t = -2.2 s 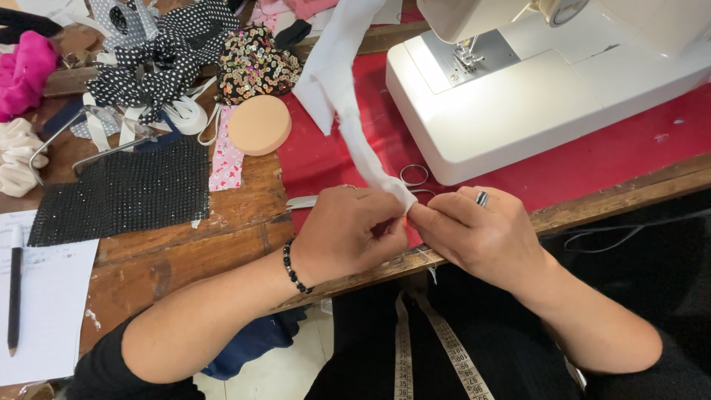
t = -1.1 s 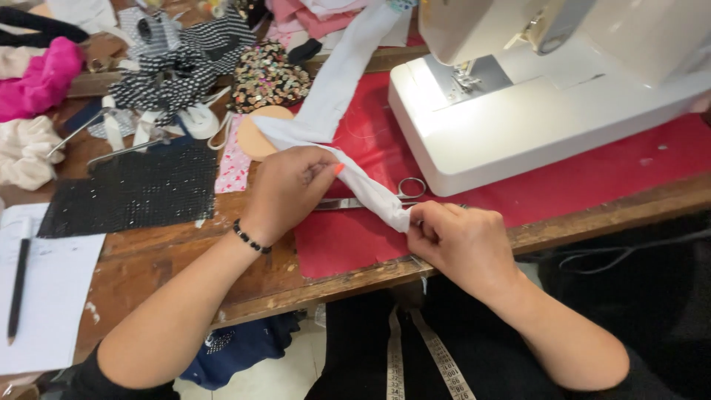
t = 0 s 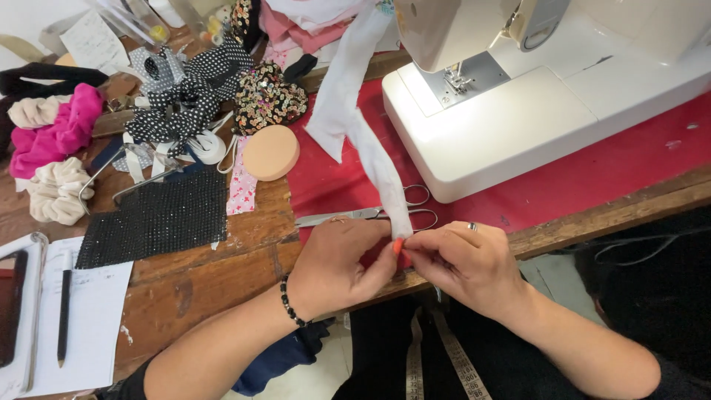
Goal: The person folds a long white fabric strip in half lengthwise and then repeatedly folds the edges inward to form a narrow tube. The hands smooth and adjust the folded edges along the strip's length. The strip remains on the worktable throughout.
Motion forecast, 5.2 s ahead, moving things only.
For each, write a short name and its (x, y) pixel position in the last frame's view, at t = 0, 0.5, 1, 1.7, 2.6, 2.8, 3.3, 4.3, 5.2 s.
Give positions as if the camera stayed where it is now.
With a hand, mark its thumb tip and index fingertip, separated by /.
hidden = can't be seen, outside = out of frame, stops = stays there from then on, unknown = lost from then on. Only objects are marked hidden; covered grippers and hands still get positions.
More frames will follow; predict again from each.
long white fabric strip folded into a tube: (375, 164) (392, 172) (391, 172) (402, 172) (382, 176) (374, 175) (371, 173) (348, 163) (365, 178)
left hand: (398, 250)/(395, 246) (401, 256)/(400, 243) (386, 245)/(375, 245) (402, 256)/(389, 260) (412, 264)/(394, 271) (399, 255)/(379, 273) (363, 165)/(359, 154) (298, 130)/(294, 144) (402, 251)/(358, 245)
right hand: (414, 242)/(411, 244) (422, 245)/(419, 243) (418, 245)/(417, 251) (412, 253)/(426, 246) (423, 253)/(420, 247) (419, 233)/(422, 242) (415, 237)/(425, 237) (448, 260)/(453, 241) (431, 233)/(423, 224)

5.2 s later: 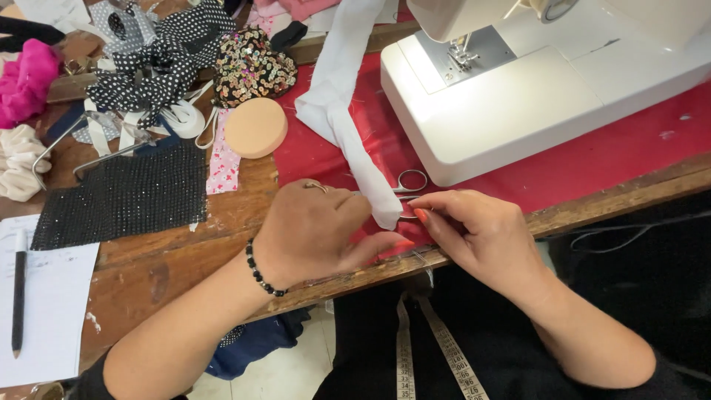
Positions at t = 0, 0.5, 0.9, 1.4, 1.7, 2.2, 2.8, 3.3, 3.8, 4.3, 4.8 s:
long white fabric strip folded into a tube: (355, 153) (353, 151) (330, 159) (376, 144) (380, 142) (357, 154) (335, 184) (345, 176) (355, 166) (374, 155) (381, 149)
left hand: (392, 229)/(347, 223) (386, 227)/(370, 232) (387, 232)/(367, 237) (386, 227)/(367, 235) (393, 228)/(383, 231) (404, 245)/(404, 242) (323, 155)/(295, 159) (291, 117)/(279, 128) (353, 115)/(307, 103) (395, 219)/(367, 233) (404, 222)/(376, 231)
right hand: (422, 211)/(414, 203) (402, 227)/(398, 211) (416, 214)/(415, 217) (422, 213)/(422, 220) (419, 229)/(415, 231) (418, 223)/(411, 224) (409, 222)/(417, 225) (428, 241)/(435, 234) (411, 239)/(417, 234) (417, 243)/(423, 237) (416, 228)/(420, 224)

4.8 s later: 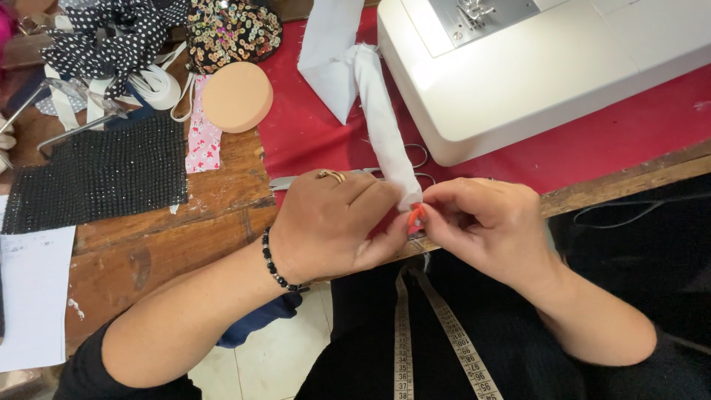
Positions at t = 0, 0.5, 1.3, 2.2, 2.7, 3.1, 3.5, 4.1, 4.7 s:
long white fabric strip folded into a tube: (380, 120) (373, 123) (383, 112) (322, 159) (341, 157) (336, 146) (366, 164) (338, 113) (340, 116)
left hand: (405, 203)/(374, 214) (405, 207)/(370, 222) (403, 203)/(382, 206) (411, 217)/(407, 220) (327, 160)/(318, 161) (288, 122)/(290, 121) (271, 68)/(257, 81) (388, 187)/(360, 182) (381, 182)/(370, 183)
right hand: (418, 209)/(422, 205) (430, 194)/(434, 199) (421, 201)/(427, 214) (434, 209)/(430, 210) (414, 206)/(429, 205) (424, 192)/(425, 190) (460, 234)/(465, 233) (425, 182)/(426, 182) (421, 189)/(424, 178)

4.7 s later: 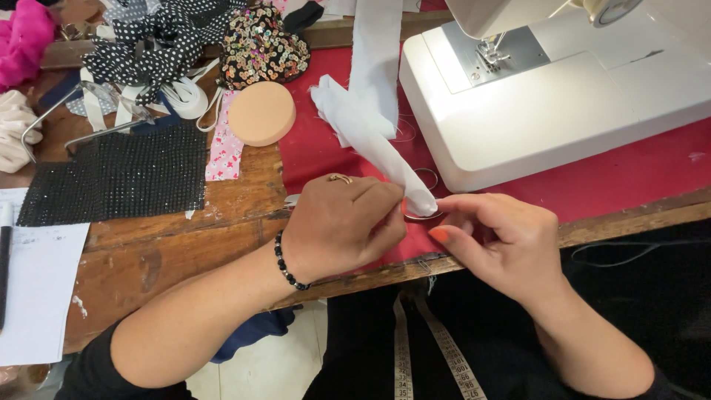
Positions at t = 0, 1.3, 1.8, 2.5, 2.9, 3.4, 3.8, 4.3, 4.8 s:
long white fabric strip folded into a tube: (370, 144) (384, 135) (359, 151) (348, 157) (353, 156) (360, 153) (364, 154) (369, 157) (368, 169)
left hand: (404, 208)/(393, 208) (429, 176)/(419, 174) (427, 191)/(418, 199) (419, 218)/(405, 207) (419, 220)/(414, 206) (427, 208)/(414, 203) (429, 216)/(418, 199) (427, 216)/(424, 217) (434, 236)/(422, 241)
right hand: (441, 218)/(444, 208) (475, 186)/(474, 181) (454, 181)/(458, 179) (443, 202)/(440, 207) (438, 211)/(444, 206) (446, 207)/(453, 214) (449, 202)/(448, 213) (455, 202)/(455, 217) (470, 216)/(462, 219)

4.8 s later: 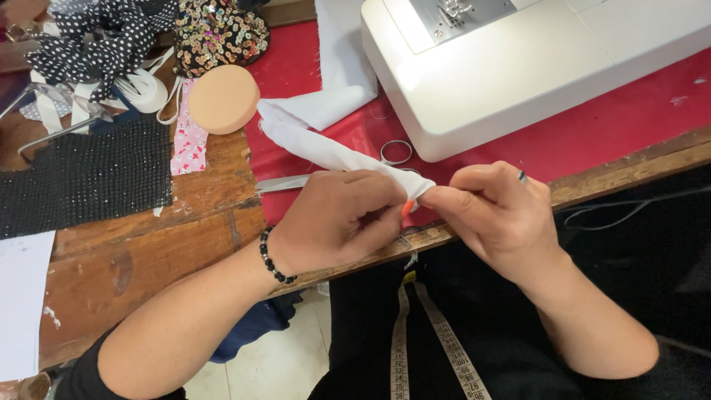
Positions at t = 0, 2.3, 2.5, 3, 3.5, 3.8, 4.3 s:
long white fabric strip folded into a tube: (331, 152) (355, 137) (369, 145) (375, 145) (331, 157) (346, 175) (336, 111)
left hand: (401, 213)/(390, 219) outside (262, 39)/(257, 40) (337, 95)/(338, 95) (260, 74)/(250, 83) (312, 106)/(295, 102) (286, 22)/(283, 36)
right hand: (438, 191)/(430, 194) (480, 267)/(493, 267) (451, 249)/(458, 255) (432, 247)/(443, 248) (411, 248)/(420, 246) (405, 249)/(412, 246) (403, 193)/(408, 194)

